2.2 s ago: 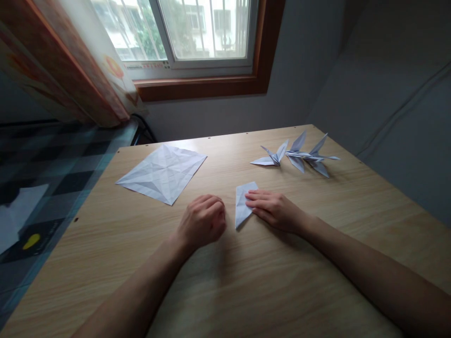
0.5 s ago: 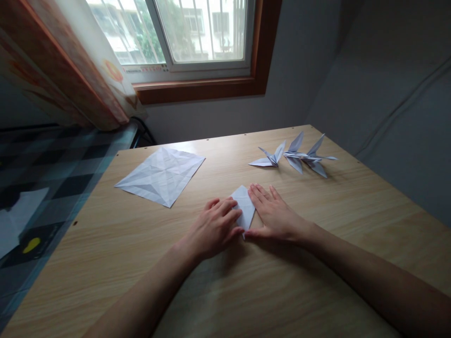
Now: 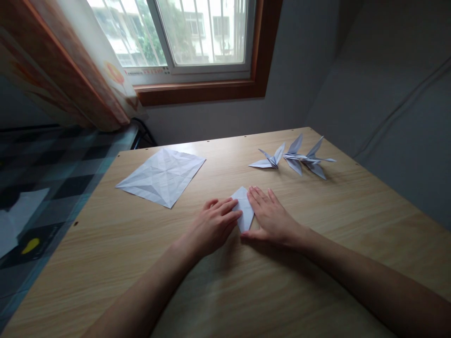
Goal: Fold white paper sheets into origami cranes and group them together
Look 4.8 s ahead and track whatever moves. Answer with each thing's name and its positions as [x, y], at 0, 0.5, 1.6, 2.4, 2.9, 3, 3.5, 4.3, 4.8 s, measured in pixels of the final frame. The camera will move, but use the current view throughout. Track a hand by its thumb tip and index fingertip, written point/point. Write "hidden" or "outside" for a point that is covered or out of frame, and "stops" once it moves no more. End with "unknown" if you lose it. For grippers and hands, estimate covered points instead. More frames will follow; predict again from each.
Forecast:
partly folded white paper crane: [243, 208] [243, 211] [243, 219] [243, 216] [242, 216] [242, 216] [240, 219] [240, 208] [243, 211]
left hand: [235, 221]/[242, 217] [237, 225]/[242, 216] [226, 219]/[237, 212] [229, 216]/[234, 207] [231, 215]/[229, 199] [230, 216]/[228, 200] [228, 211]/[227, 214] [230, 209]/[227, 197] [224, 220]/[231, 222]
right hand: [239, 236]/[246, 194] [247, 218]/[243, 196] [255, 210]/[253, 214] [251, 208]/[249, 201] [250, 211]/[250, 203] [252, 210]/[252, 205] [252, 206]/[254, 206] [248, 210]/[244, 202] [259, 212]/[249, 213]

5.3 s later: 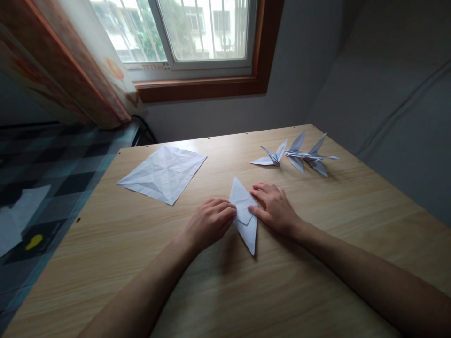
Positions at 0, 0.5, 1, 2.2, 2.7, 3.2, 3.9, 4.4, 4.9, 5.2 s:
left hand: [234, 217]/[237, 219] [228, 208]/[230, 198] [228, 210]/[233, 211] [239, 228]/[244, 217] [240, 228]/[243, 219] [238, 224]/[237, 222] [234, 216]/[238, 213] [237, 229]/[243, 218] [241, 235]/[245, 217] [244, 238]/[248, 218]
right hand: [249, 207]/[248, 195] [254, 205]/[251, 202] [255, 207]/[252, 211] [249, 218]/[248, 199] [256, 210]/[247, 200] [249, 221]/[252, 221] [247, 209]/[252, 211] [250, 216]/[248, 218] [258, 213]/[264, 222] [253, 202]/[248, 196]

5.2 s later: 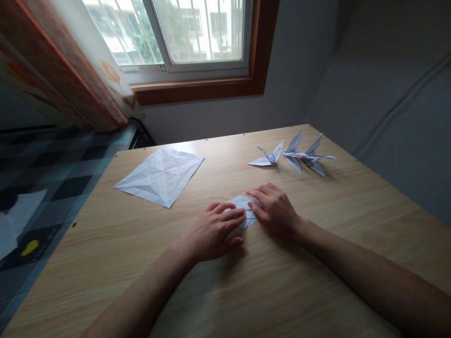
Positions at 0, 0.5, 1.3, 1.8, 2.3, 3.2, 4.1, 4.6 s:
partly folded white paper crane: [245, 210] [246, 212] [246, 212] [245, 212] [247, 214] [241, 219] [239, 216] [239, 215]
left hand: [242, 240]/[246, 219] [243, 243]/[248, 221] [241, 243]/[248, 220] [241, 240]/[248, 220] [240, 236]/[248, 222] [233, 224]/[239, 210] [237, 230]/[228, 234] [233, 222]/[231, 224]
right hand: [251, 203]/[246, 197] [248, 202]/[243, 201] [250, 210]/[246, 212] [250, 213]/[242, 202] [252, 215]/[252, 204] [252, 219]/[252, 225] [244, 230]/[254, 229] [246, 221]/[247, 221]

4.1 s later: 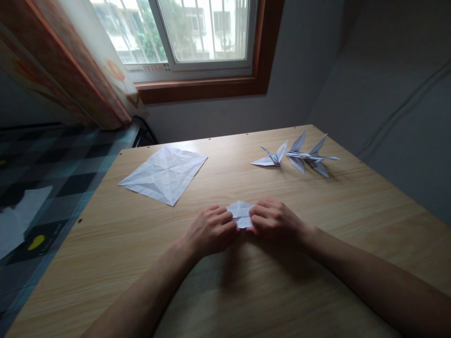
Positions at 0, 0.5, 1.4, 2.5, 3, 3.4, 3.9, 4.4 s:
partly folded white paper crane: [242, 215] [241, 214] [244, 218] [243, 217] [237, 203] stops
left hand: [240, 229]/[231, 233] [236, 221]/[234, 223] [236, 227]/[245, 223] [237, 220]/[237, 218] [239, 208]/[237, 209] [240, 208]/[235, 211] [238, 206]/[226, 200] [239, 207]/[232, 213]
right hand: [247, 229]/[256, 228] [248, 221]/[250, 220] [249, 214]/[245, 217] [248, 214]/[242, 206] [240, 204]/[243, 207] [240, 202]/[244, 207] [249, 197]/[245, 200] [240, 209]/[247, 201]

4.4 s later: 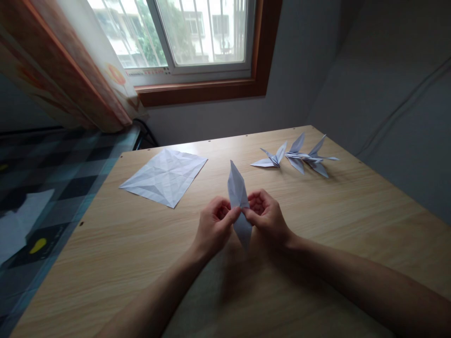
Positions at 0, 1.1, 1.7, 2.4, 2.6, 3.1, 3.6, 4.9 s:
partly folded white paper crane: [240, 205] [240, 201] [238, 205] [232, 205] [227, 203] [229, 205] [246, 224] [233, 203]
left hand: [240, 208]/[232, 215] [246, 215]/[244, 210] [239, 211]/[238, 209] [240, 210]/[232, 202] [236, 207]/[229, 202] [227, 199]/[220, 195] [242, 222]/[237, 225] [236, 204]/[226, 203]
right hand: [241, 210]/[247, 203] [243, 225]/[253, 216] [245, 219]/[248, 203] [240, 208]/[246, 203] [236, 214]/[241, 206] [240, 217]/[243, 216] [246, 220]/[243, 221] [237, 213]/[239, 205]

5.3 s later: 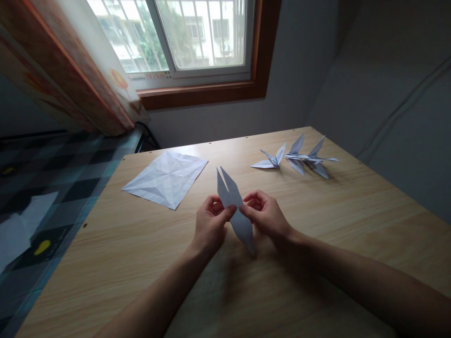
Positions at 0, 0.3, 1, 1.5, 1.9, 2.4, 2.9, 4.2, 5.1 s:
partly folded white paper crane: [235, 207] [234, 207] [244, 204] [236, 201] [236, 206] [240, 208] [240, 211] [240, 207] [243, 211]
left hand: [238, 207]/[226, 204] [235, 204]/[225, 204] [246, 213]/[240, 211] [234, 202]/[232, 204] [233, 204]/[222, 199] [230, 216]/[236, 201] [240, 212]/[237, 209] [241, 211]/[236, 211] [243, 214]/[235, 219]
right hand: [239, 208]/[243, 204] [235, 215]/[243, 213] [244, 199]/[252, 204] [237, 216]/[242, 207] [247, 207]/[244, 194] [252, 210]/[243, 201] [244, 213]/[243, 206] [243, 215]/[250, 202] [247, 213]/[247, 213]

